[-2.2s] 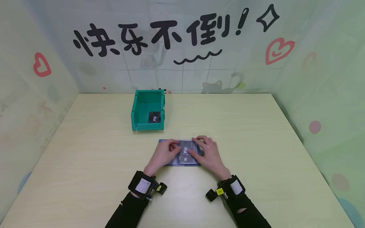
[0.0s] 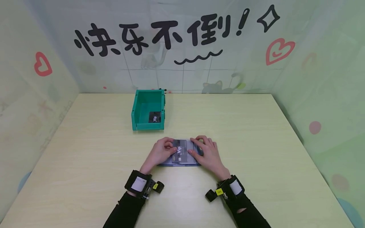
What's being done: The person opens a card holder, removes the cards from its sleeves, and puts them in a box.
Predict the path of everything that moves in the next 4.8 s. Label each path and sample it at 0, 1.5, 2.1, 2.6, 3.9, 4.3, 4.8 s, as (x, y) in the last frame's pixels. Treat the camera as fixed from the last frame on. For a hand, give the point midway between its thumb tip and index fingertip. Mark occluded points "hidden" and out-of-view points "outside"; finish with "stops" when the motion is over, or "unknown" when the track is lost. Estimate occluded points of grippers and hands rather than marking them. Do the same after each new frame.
black VIP card: (180, 151) (156, 125) (151, 114) (151, 113) (158, 117) stops
left hand: (173, 144) (149, 119) (145, 109) (147, 108) (154, 117) (155, 117) (174, 139)

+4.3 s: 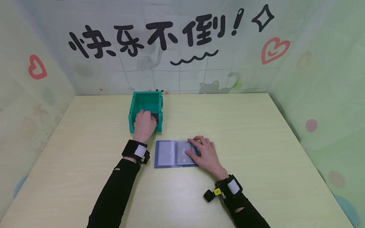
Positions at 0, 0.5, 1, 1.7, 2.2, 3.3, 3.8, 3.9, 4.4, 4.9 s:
left hand: (152, 118) (171, 140) (176, 149) (175, 147) (175, 143) (166, 142) (167, 146) (170, 148) (173, 146) (173, 146)

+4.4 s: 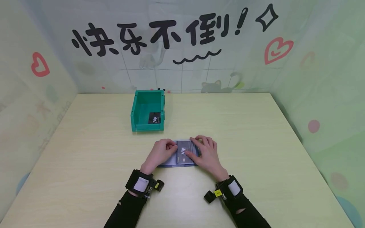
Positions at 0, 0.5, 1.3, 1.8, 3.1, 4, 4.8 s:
black VIP card: (184, 153) (183, 153) (182, 153) (178, 152) (166, 148) (153, 127) (151, 115)
left hand: (175, 145) (175, 145) (176, 147) (171, 145) (160, 140) (146, 121) (146, 110)

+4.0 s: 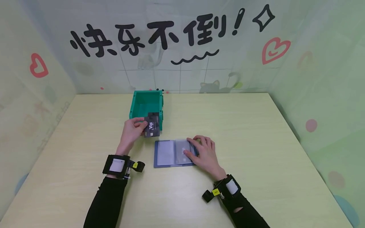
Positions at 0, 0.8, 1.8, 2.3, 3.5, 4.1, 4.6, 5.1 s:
black VIP card: (152, 127) (150, 115) (154, 116) stops
left hand: (145, 121) (144, 110) (152, 117) (152, 123) (174, 149) stops
right hand: (184, 144) (184, 144) (184, 144) (184, 144) (184, 144) (184, 143) (183, 143) (176, 150)

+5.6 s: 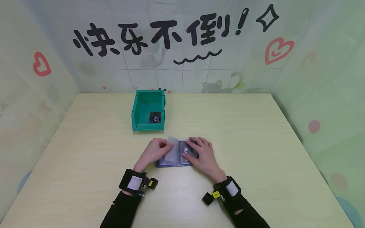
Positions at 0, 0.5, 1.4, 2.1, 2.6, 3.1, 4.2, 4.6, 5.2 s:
black VIP card: (186, 152) (186, 152) (186, 152) (185, 152) (184, 152) (183, 151) (178, 151) (169, 148) (154, 127)
left hand: (170, 146) (164, 144) (176, 147) (176, 147) (176, 147) (177, 149) (173, 145) (165, 140) (148, 122)

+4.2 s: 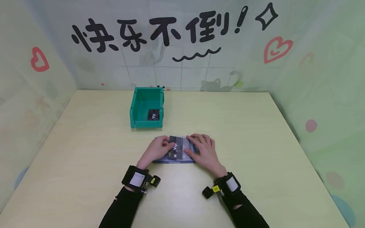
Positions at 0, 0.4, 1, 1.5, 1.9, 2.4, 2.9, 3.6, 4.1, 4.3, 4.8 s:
black VIP card: (176, 148) (167, 145) (152, 124) (150, 115) (152, 112) (154, 113) stops
left hand: (171, 142) (163, 137) (147, 119) (145, 111) (149, 110) (151, 113) (152, 120) (155, 116) (173, 147) (175, 150) (175, 151)

